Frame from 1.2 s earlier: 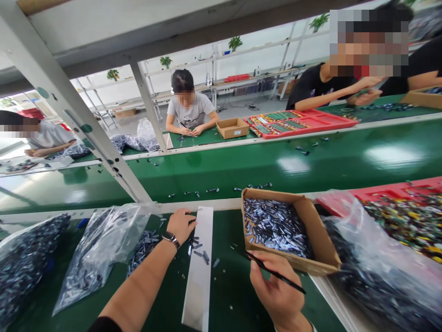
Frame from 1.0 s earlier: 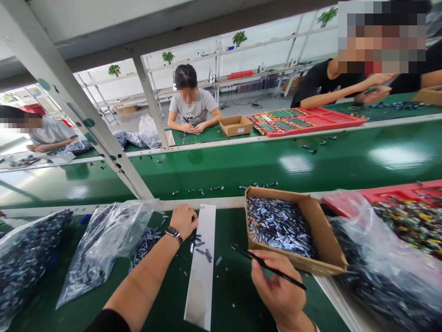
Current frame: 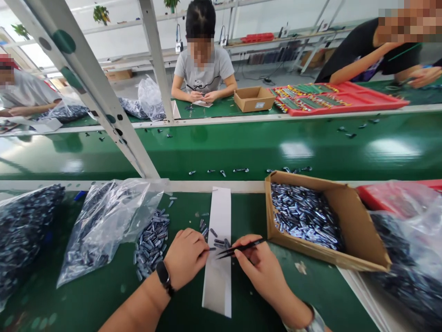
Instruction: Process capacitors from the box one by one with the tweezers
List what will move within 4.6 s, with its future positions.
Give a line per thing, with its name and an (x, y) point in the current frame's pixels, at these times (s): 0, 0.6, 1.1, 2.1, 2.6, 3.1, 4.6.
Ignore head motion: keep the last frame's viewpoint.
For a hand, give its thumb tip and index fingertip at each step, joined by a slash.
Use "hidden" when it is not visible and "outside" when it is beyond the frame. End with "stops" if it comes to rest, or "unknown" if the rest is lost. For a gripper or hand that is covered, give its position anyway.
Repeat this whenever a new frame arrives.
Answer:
black tweezers: (240, 248) (236, 245) (242, 243) (240, 245) (247, 248) (330, 255) (235, 247)
left hand: (203, 249)/(208, 251) (204, 248)/(206, 255) (202, 249)/(206, 258) (205, 253)/(211, 257) (200, 239)/(203, 237) (198, 234)/(203, 236) (205, 249)/(207, 256)
right hand: (235, 246)/(236, 247) (226, 243)/(236, 245) (234, 238)/(243, 241) (234, 241)/(240, 244) (239, 244)/(245, 246) (287, 238)/(304, 246) (224, 244)/(235, 245)

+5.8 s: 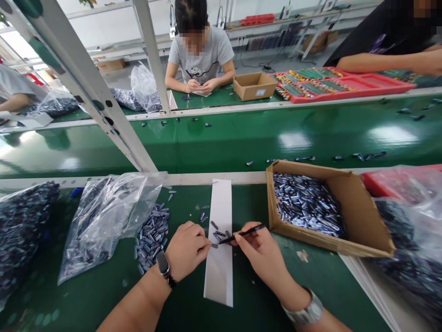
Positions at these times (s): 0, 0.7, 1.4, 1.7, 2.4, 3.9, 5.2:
black tweezers: (241, 234) (240, 236) (291, 240) (321, 242) (236, 237) (242, 235) (331, 242)
left hand: (205, 242)/(209, 248) (207, 244)/(211, 250) (197, 228)/(204, 228) (196, 231)/(206, 232) (203, 239)/(207, 242) (204, 242)/(208, 247) (205, 241)/(208, 246)

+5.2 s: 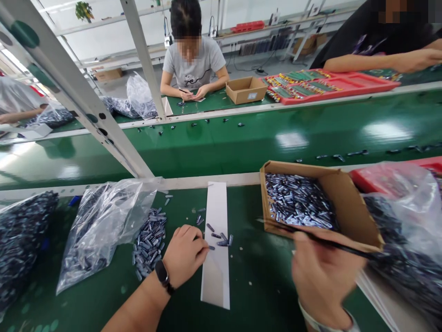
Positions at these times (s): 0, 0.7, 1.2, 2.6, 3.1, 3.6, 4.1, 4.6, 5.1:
black tweezers: (319, 240) (234, 242) (232, 241) (238, 241) (239, 242) (345, 248) (232, 242) stops
left hand: (203, 244)/(206, 249) (202, 246)/(206, 251) (203, 247)/(208, 252) (205, 248)/(209, 253) (201, 246)/(207, 247) (209, 245)/(215, 247) (197, 240)/(213, 239) (204, 247)/(208, 245) (201, 246)/(206, 250)
right hand: (250, 245)/(259, 232) (225, 240)/(230, 241) (225, 240)/(230, 241) (230, 238)/(235, 240) (226, 238)/(235, 241) (286, 229)/(301, 240) (224, 242)/(229, 242) (221, 242)/(227, 243) (219, 242)/(227, 242)

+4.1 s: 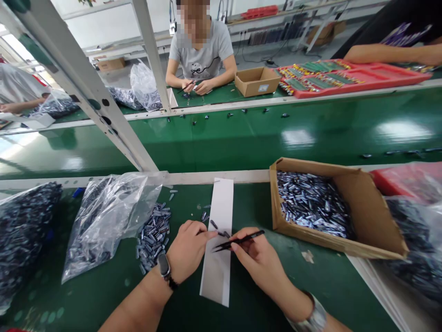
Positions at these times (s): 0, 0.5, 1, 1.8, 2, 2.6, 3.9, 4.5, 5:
black tweezers: (239, 241) (236, 242) (236, 241) (236, 241) (241, 236) (242, 237) (251, 242) (239, 245) (267, 236)
left hand: (201, 236)/(217, 235) (207, 244)/(211, 241) (204, 242)/(210, 246) (205, 243)/(210, 247) (205, 243)/(210, 248) (205, 243)/(210, 248) (206, 243)/(210, 246) (204, 240)/(210, 244) (205, 246)/(212, 251)
right hand: (231, 240)/(235, 240) (227, 240)/(232, 240) (225, 240)/(232, 240) (224, 237)/(234, 239) (232, 233)/(240, 235) (234, 235)/(239, 237) (242, 240)/(247, 243) (233, 245)/(235, 244) (256, 233)/(265, 235)

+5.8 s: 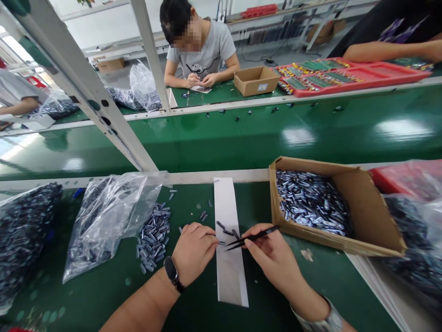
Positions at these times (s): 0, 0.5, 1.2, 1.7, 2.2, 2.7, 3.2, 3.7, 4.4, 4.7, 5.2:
black tweezers: (252, 237) (245, 238) (253, 234) (250, 235) (251, 237) (251, 237) (251, 238) (247, 255) (280, 251) (254, 245) (265, 240)
left hand: (211, 242)/(218, 246) (213, 244)/(218, 248) (212, 244)/(217, 249) (210, 244)/(217, 249) (209, 244)/(220, 248) (208, 244)/(219, 246) (208, 242)/(219, 246) (208, 240)/(220, 242) (214, 236)/(221, 236) (206, 236)/(217, 238) (211, 239)/(224, 236)
right hand: (245, 235)/(249, 236) (237, 235)/(243, 237) (243, 231)/(251, 232) (241, 232)/(248, 234) (245, 234)/(248, 235) (244, 236)/(244, 236) (240, 234)/(243, 237) (242, 252)/(238, 261) (259, 242)/(260, 247) (243, 242)/(244, 244) (257, 233)/(260, 240)

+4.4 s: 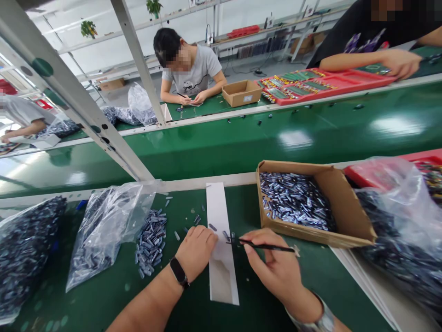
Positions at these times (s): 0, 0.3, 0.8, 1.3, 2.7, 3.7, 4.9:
black tweezers: (262, 246) (242, 243) (252, 238) (267, 237) (241, 227) (232, 239) (241, 232)
left hand: (210, 240)/(216, 240) (203, 240)/(213, 241) (206, 243)/(218, 239) (209, 242)/(216, 243) (215, 245)/(209, 245) (208, 243)/(212, 247) (208, 246)/(214, 251)
right hand: (245, 239)/(246, 244) (232, 240)/(234, 243) (243, 232)/(248, 239) (260, 233)/(263, 241) (225, 221)/(221, 237) (229, 233)/(235, 239) (234, 225)/(244, 231)

